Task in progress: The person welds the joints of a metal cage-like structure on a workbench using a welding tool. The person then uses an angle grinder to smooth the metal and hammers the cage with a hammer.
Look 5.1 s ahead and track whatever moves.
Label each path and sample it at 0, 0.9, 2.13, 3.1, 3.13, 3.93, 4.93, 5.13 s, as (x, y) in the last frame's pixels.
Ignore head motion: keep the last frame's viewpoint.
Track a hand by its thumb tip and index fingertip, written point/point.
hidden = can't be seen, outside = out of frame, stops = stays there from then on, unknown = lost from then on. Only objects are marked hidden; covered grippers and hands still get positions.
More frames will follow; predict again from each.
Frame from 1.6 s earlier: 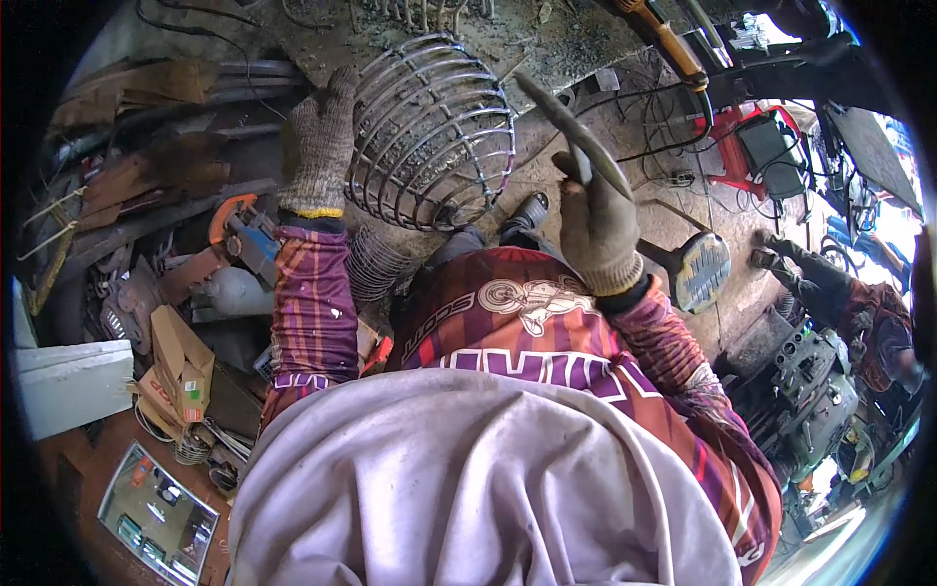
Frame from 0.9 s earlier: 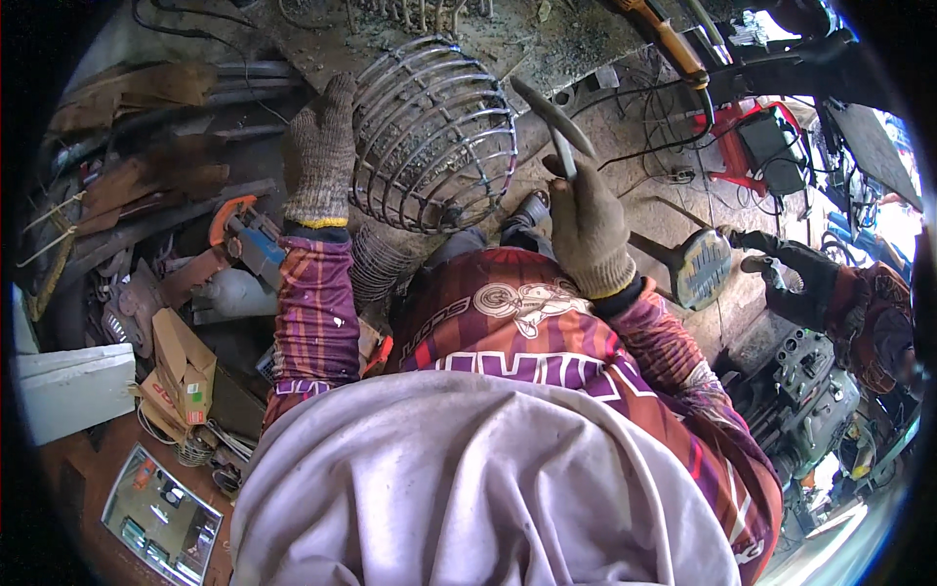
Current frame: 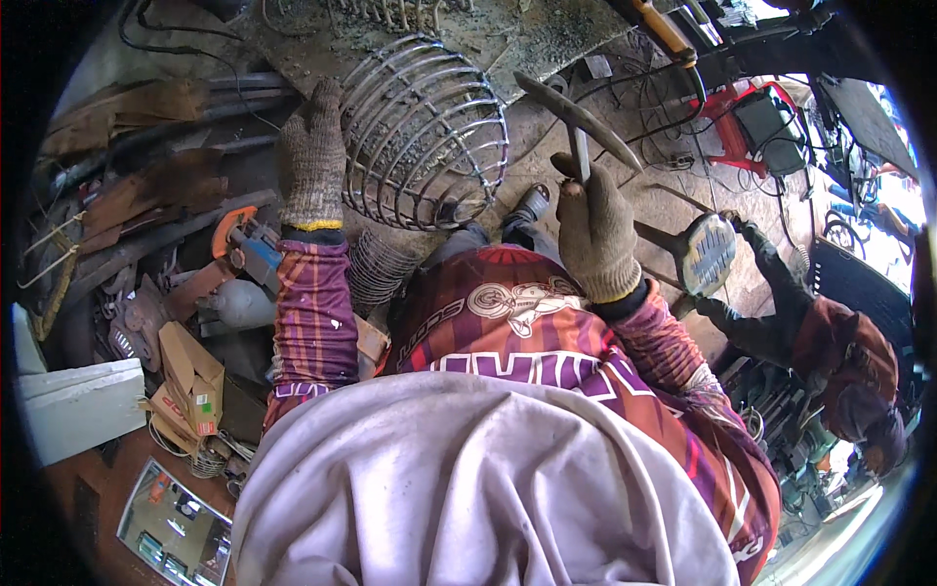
metal chipping hammer: (580, 151) (545, 158) (557, 174) (571, 98) (569, 97) (532, 91) (501, 65) (507, 59)
left hand: (335, 88)/(328, 105) (346, 71)/(332, 108) (336, 81)/(332, 104) (341, 95)/(337, 110) (341, 95)/(338, 110) (348, 88)/(346, 110) (356, 105)/(354, 119) (356, 105)/(354, 122)
right hand: (568, 183)/(562, 160) (558, 191)/(561, 159) (565, 210)/(567, 184) (576, 144)/(561, 121) (574, 142)/(561, 120) (547, 132)/(551, 114) (533, 99)/(540, 105) (526, 103)/(532, 103)

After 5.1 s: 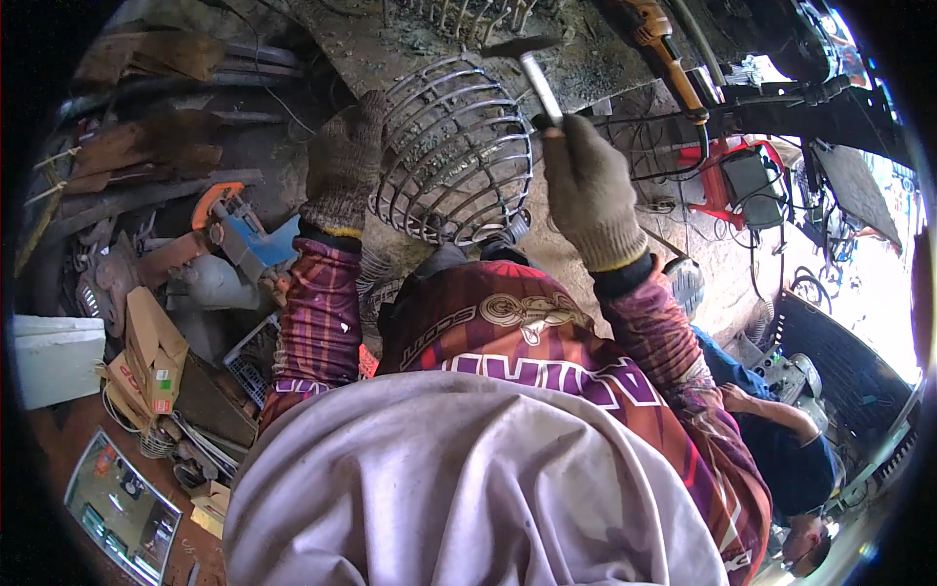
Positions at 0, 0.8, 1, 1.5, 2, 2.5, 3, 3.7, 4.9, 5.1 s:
metal wire cage: (449, 151) (451, 154) (451, 157) (455, 155) (456, 155) (430, 146) (410, 131) (460, 23) (731, 50) (731, 50)
metal chipping hammer: (542, 88) (515, 63) (506, 73) (513, 68) (518, 68) (673, 134) (634, 147) (577, 93) (614, 127) (614, 127)
orange angle grinder: (662, 47) (662, 47) (662, 47) (662, 47) (662, 47) (662, 47) (662, 47) (662, 47) (657, 12) (663, 8)
left hand: (381, 100)/(370, 117) (382, 110)/(368, 114) (377, 113)/(370, 114) (389, 124)/(378, 122) (386, 124)/(366, 118) (331, 126)/(330, 130) (280, 135)/(253, 119) outside (518, 41)/(486, 19) (597, 114)/(581, 89)
right hand: (552, 132)/(554, 133) (527, 108)/(539, 114) (530, 109)/(541, 118) (524, 113)/(537, 119) (525, 117)/(536, 125) (649, 163)/(632, 149) (618, 176)/(602, 163) (560, 119)/(575, 127) (653, 89)/(645, 103) (653, 108)/(643, 107)

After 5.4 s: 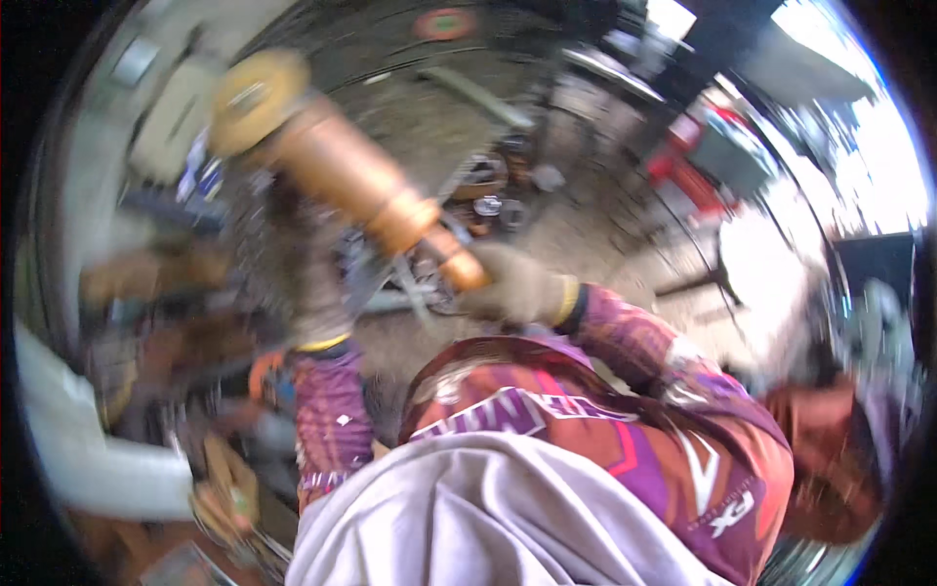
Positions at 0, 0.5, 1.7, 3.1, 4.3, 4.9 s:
orange angle grinder: (348, 179) (286, 279) (363, 431) (408, 421) (413, 440) (327, 428)
left hand: (325, 216)/(305, 190) (199, 277)/(221, 224) (353, 413)/(302, 394) (418, 386)/(371, 353) (404, 406)/(360, 385) (296, 412)/(245, 383)
right hand: (464, 297)/(457, 271) (415, 385)/(407, 340) (430, 396)/(429, 372) (384, 371)/(406, 334) (346, 381)/(374, 338) (396, 462)/(379, 377)

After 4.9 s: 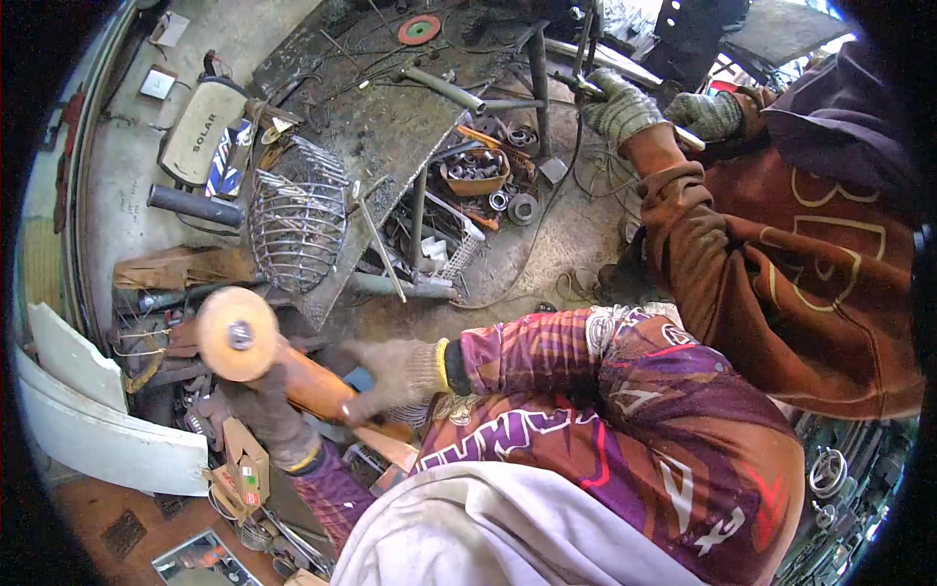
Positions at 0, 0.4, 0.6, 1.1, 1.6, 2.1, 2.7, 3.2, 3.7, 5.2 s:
metal wire cage: (299, 224) (299, 224) (299, 224) (299, 224) (299, 224) (299, 224) (299, 224) (312, 228) (289, 227) (306, 287)
metal chipping hammer: (375, 234) (375, 234) (375, 234) (375, 234) (375, 234) (375, 234) (375, 234) (375, 234) (375, 234) (367, 208)
orange angle grinder: (300, 378) (314, 228) (403, 150) (425, 121) (411, 122) (429, 115) stops
left hand: (271, 356)/(238, 335) (305, 182)/(264, 144) (365, 216)/(320, 164) (369, 350)/(356, 330) (399, 351)/(389, 331) (431, 416)/(425, 389) (272, 282)/(264, 260) (290, 179)/(280, 170) (242, 202)/(246, 200) (233, 310)/(246, 292)
right hand: (351, 409)/(351, 336) (415, 331)/(412, 287) (454, 284)/(460, 255) (471, 206)/(490, 199) (454, 183)/(473, 180) (478, 174)/(494, 136) (434, 284)/(431, 248) (458, 313)/(477, 295) (476, 289)/(490, 282) (410, 236)/(409, 243)

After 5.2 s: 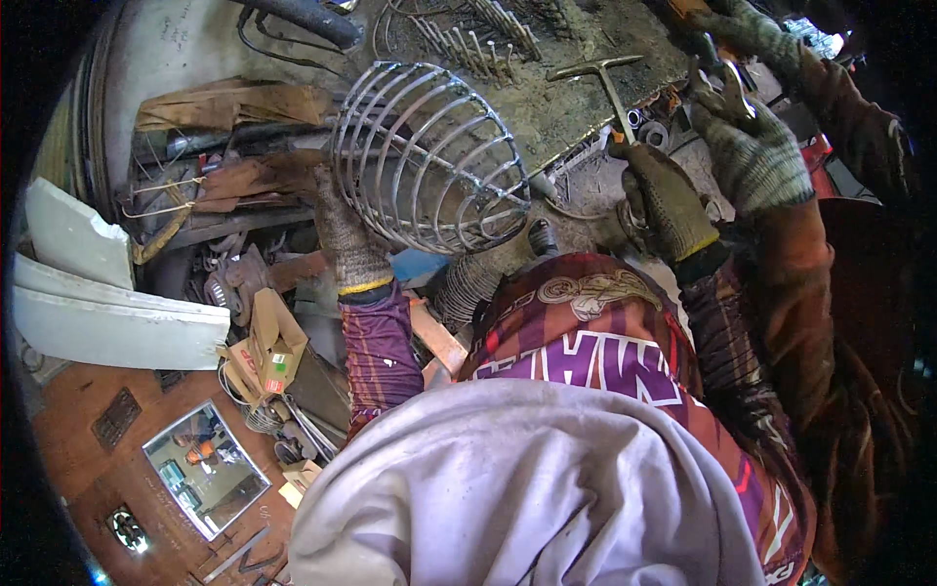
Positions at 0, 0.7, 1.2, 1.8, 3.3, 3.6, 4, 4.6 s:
metal wire cage: (429, 158) (457, 175) (473, 166) (495, 165) (479, 154) (476, 153) (474, 153) (468, 148)
metal chipping hammer: (615, 103) (584, 161) (585, 148) (573, 214) (495, 226) (497, 213) (511, 219) (561, 231)
left hand: (315, 177)/(338, 151) (361, 183)/(387, 170) (381, 172)/(400, 163) (425, 183)/(423, 159) (388, 132)/(403, 137) (391, 131)/(404, 133) (392, 136)/(402, 135) (383, 147)/(388, 138)
right hand: (633, 155)/(617, 157) (612, 221)/(617, 206) (595, 206)/(600, 196) (580, 256)/(591, 236) (527, 266)/(542, 247) (525, 257)/(543, 241) (521, 260)/(538, 244) (561, 268)/(566, 254)

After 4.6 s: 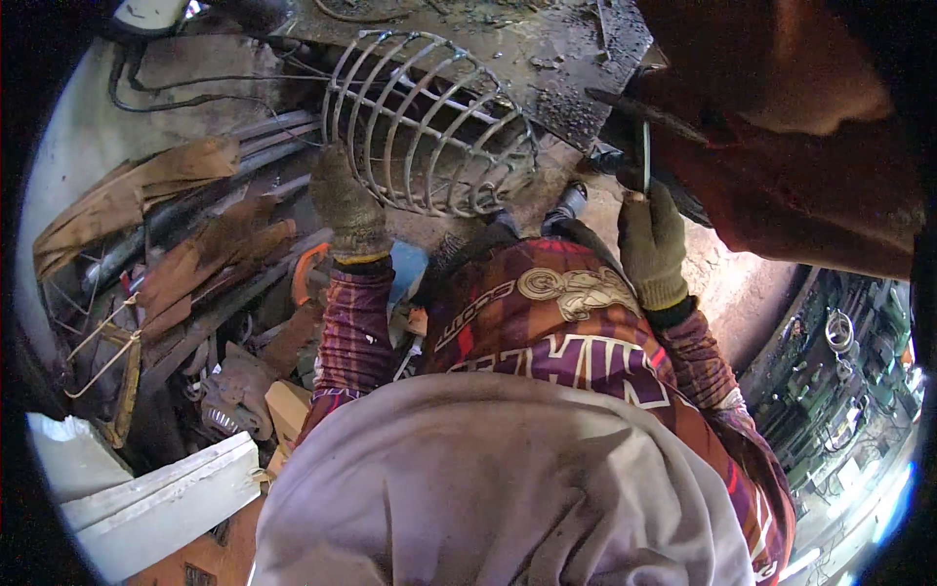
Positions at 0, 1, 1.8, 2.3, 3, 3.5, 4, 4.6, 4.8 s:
metal chipping hammer: (646, 149) (612, 153) (573, 134) (593, 133) (563, 132) (587, 153) (575, 151) (641, 124) (625, 127)
left hand: (342, 154)/(339, 143) (340, 158)/(353, 140) (348, 162)/(356, 146) (352, 168)/(357, 151) (374, 169)/(356, 154) (363, 168)/(369, 153) (354, 171)/(356, 151) (333, 168)/(347, 142) (323, 161)/(344, 132)
right hand: (631, 191)/(621, 178) (616, 195)/(608, 179) (589, 178)/(590, 158) (589, 182)/(590, 161) (578, 181)/(582, 165) (596, 193)/(596, 165) (587, 193)/(586, 175) (628, 174)/(618, 164) (623, 177)/(611, 166)

